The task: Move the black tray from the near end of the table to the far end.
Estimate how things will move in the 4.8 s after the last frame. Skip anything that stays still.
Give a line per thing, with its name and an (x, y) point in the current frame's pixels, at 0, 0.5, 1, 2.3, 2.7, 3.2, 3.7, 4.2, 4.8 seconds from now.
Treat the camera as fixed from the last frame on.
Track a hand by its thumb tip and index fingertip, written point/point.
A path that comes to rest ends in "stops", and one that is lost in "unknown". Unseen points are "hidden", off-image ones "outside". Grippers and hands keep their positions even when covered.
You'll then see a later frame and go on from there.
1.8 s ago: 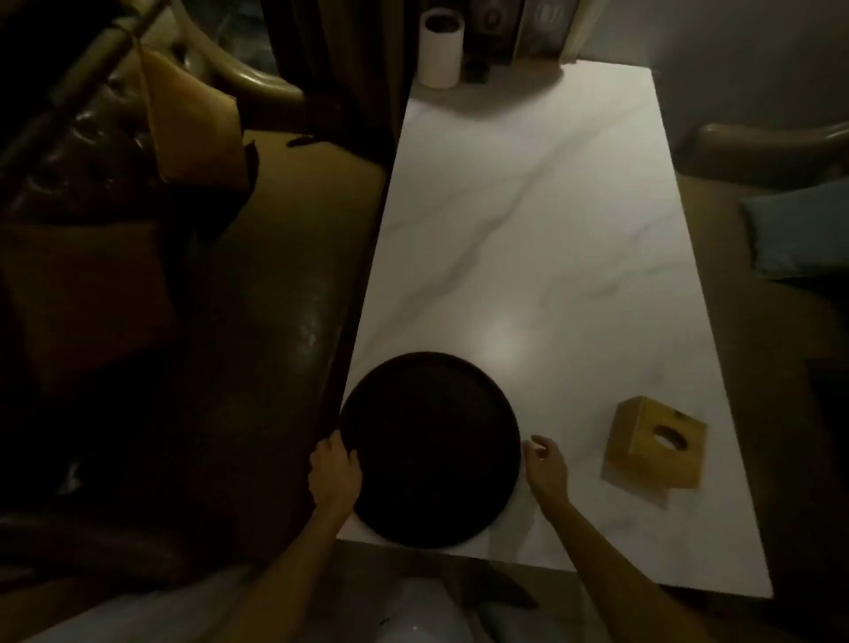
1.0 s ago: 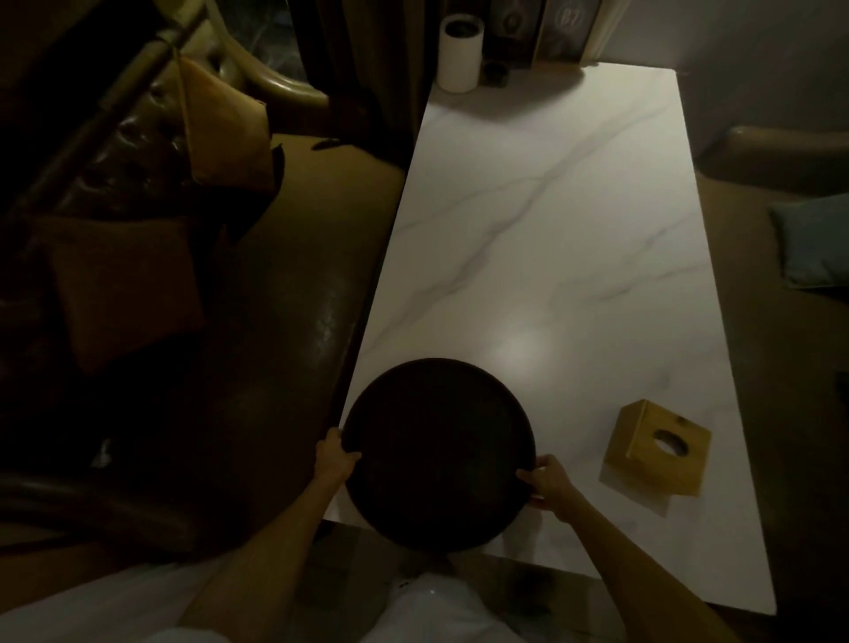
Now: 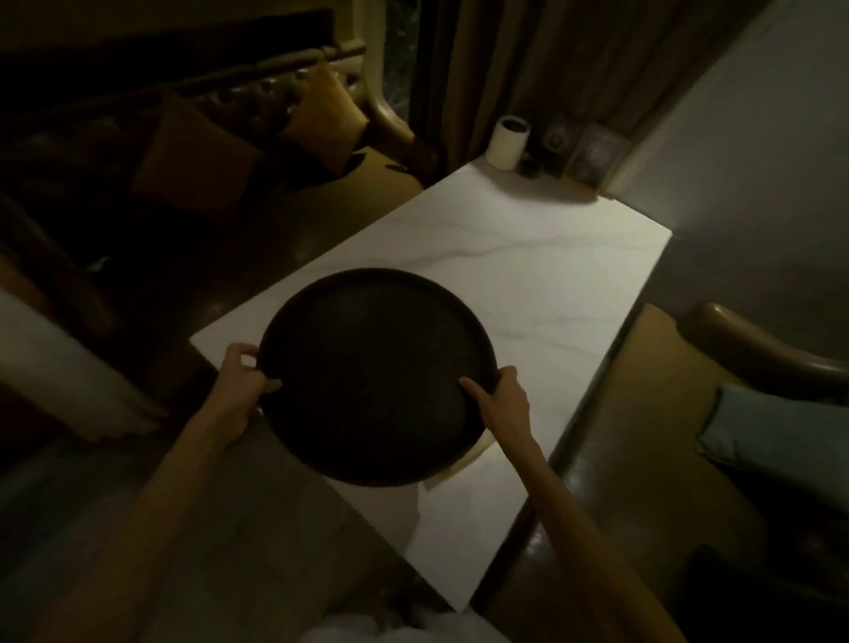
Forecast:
round black tray: (377, 377) (362, 388) (444, 320) (570, 240) (548, 232) (549, 227) (552, 226) (545, 222) (545, 222)
left hand: (277, 387)/(265, 347) (258, 421)/(217, 396) (404, 361)/(378, 356) (554, 223)/(534, 218) (534, 215)/(516, 209) (537, 208)/(521, 199) (549, 214)/(539, 199) (547, 216)/(534, 203) (559, 217)/(535, 214)
right hand: (457, 376)/(486, 380) (451, 373)/(477, 364) (508, 280)/(518, 274) (620, 221)/(630, 228) (596, 212)/(606, 221) (594, 210)/(604, 210) (599, 223)/(595, 222) (597, 224)/(595, 223) (595, 233)/(598, 224)

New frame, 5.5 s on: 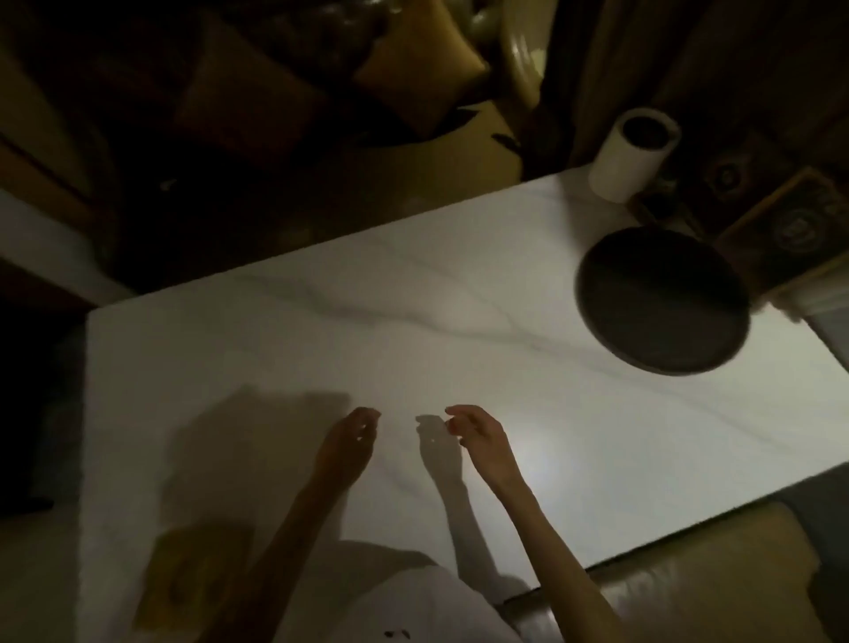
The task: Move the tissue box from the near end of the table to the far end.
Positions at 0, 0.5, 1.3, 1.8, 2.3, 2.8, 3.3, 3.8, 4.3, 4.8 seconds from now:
wooden tissue box: (194, 578) (194, 578) (190, 579) (199, 566) (267, 565) (425, 546) (614, 532) (687, 548) (774, 489) outside
left hand: (369, 418)/(377, 419) (70, 608)/(92, 588) (109, 605)/(117, 584) (162, 592)/(144, 570) (256, 585)/(229, 563) (413, 555)/(396, 526) (625, 534)/(578, 488) (696, 541)/(665, 491) (785, 480)/(749, 445) outside/(836, 357)
right hand: (459, 419)/(446, 416) (199, 530)/(185, 537) (185, 587)/(231, 550) (155, 609)/(220, 561) (251, 584)/(280, 551) (438, 556)/(449, 540) (641, 552)/(668, 518) (712, 569)/(752, 544) (808, 504)/(840, 475) outside

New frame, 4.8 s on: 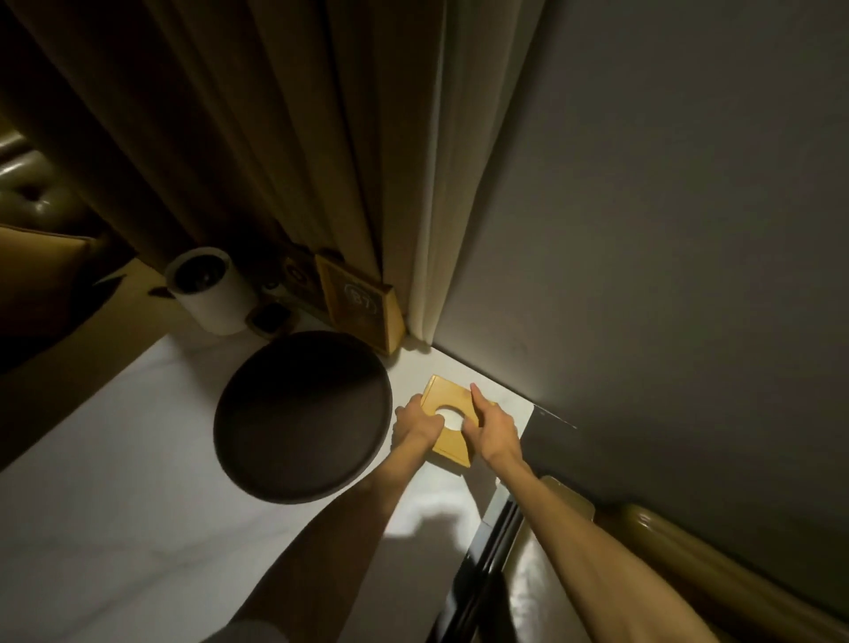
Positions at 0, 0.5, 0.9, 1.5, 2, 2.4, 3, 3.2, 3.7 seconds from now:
wooden tissue box: (448, 420) (447, 423) (446, 422) (453, 380) (456, 366) stops
left hand: (441, 414)/(423, 399) (444, 422)/(422, 398) (429, 484)/(424, 448) (441, 416)/(438, 383) (449, 409)/(441, 370) (450, 409)/(442, 370) (453, 406)/(443, 368) stops
right hand: (465, 417)/(475, 384) (452, 432)/(469, 399) (476, 473)/(456, 427) (450, 431)/(462, 391) (458, 411)/(465, 378) (458, 411)/(465, 377) (468, 396)/(467, 375) (473, 403)/(467, 375) (472, 404)/(466, 373)

